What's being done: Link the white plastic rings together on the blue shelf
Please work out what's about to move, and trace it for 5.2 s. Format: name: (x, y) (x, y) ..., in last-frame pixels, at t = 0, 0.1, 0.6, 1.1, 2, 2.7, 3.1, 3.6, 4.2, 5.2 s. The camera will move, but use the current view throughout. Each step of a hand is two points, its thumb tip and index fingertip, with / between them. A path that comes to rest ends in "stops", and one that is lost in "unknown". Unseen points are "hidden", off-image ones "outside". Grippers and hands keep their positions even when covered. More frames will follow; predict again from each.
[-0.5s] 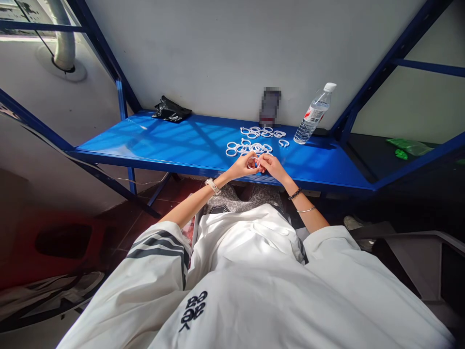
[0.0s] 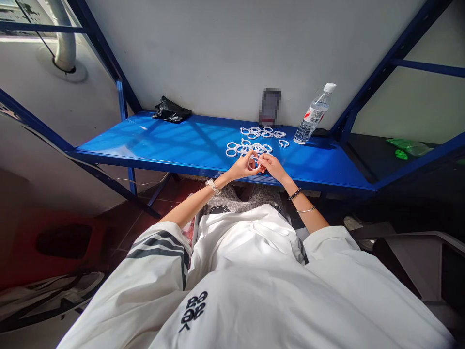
white plastic ring: (254, 164) (254, 164) (254, 163) (269, 157) (269, 157) hidden hidden hidden hidden hidden
white plastic snap ring: (283, 143) (283, 143) (283, 143) (282, 143) hidden (257, 155) stops
left hand: (263, 170)/(258, 161) (262, 171)/(258, 160) (261, 169)/(259, 160) (244, 156)/(244, 146) (253, 153)/(253, 148) (260, 158)/(256, 157) (262, 161)/(256, 160) (261, 163)/(257, 153) (262, 167)/(258, 159) (261, 166)/(258, 155)
right hand: (255, 159)/(260, 164) (254, 159)/(260, 165) (254, 159)/(260, 166) (276, 145)/(277, 136) (268, 154)/(268, 157) (260, 157)/(259, 158) (260, 160)/(258, 162) (259, 157)/(258, 153) (259, 158)/(259, 159) (257, 159)/(258, 158)

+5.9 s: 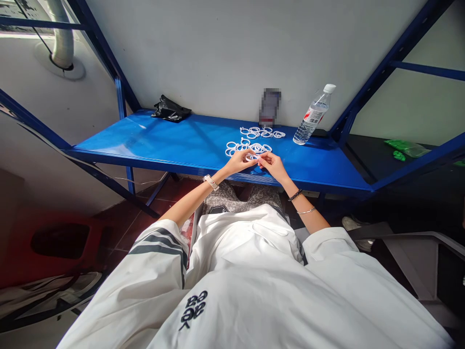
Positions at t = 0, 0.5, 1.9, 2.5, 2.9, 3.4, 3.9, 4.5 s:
left hand: (261, 161)/(256, 158) (260, 155)/(253, 161) (259, 158)/(257, 156) (258, 154)/(255, 159) (257, 150)/(253, 162) (256, 148)/(248, 165) (255, 146)/(247, 164) (254, 151)/(247, 166)

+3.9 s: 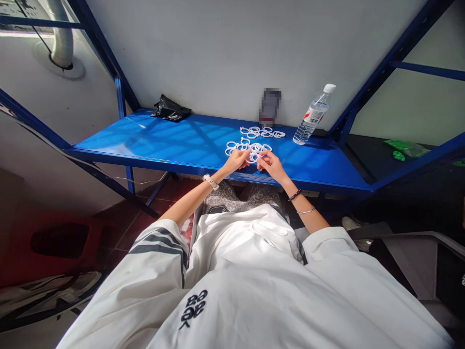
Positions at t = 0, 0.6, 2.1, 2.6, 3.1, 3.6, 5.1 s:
left hand: (255, 146)/(248, 163) (254, 151)/(247, 166) (259, 158)/(247, 164) (260, 160)/(247, 163) (262, 161)/(253, 161) (261, 158)/(254, 160) (260, 156)/(254, 159)

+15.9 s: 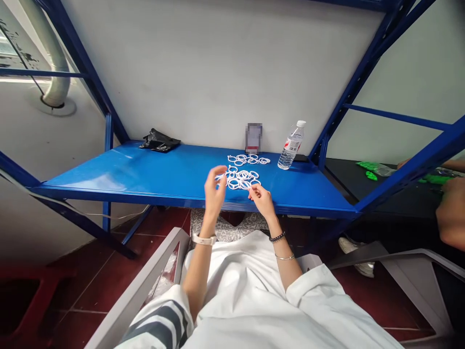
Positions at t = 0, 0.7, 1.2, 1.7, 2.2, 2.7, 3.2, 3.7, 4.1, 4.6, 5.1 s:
white plastic snap ring: (247, 187) (245, 190) (246, 195) (247, 195) (246, 193) (245, 193) (245, 195) stops
left hand: (228, 177)/(228, 169) (246, 193)/(247, 194) (246, 198)/(246, 196) (245, 199)/(247, 199) (242, 199)/(246, 196) (240, 197)/(245, 194) (238, 197)/(242, 191) (240, 198)/(244, 190) stops
right hand: (248, 189)/(248, 193) (249, 194)/(246, 196) (252, 199)/(249, 198) (251, 197)/(251, 195) (243, 197)/(245, 188) (244, 201)/(245, 189) stops

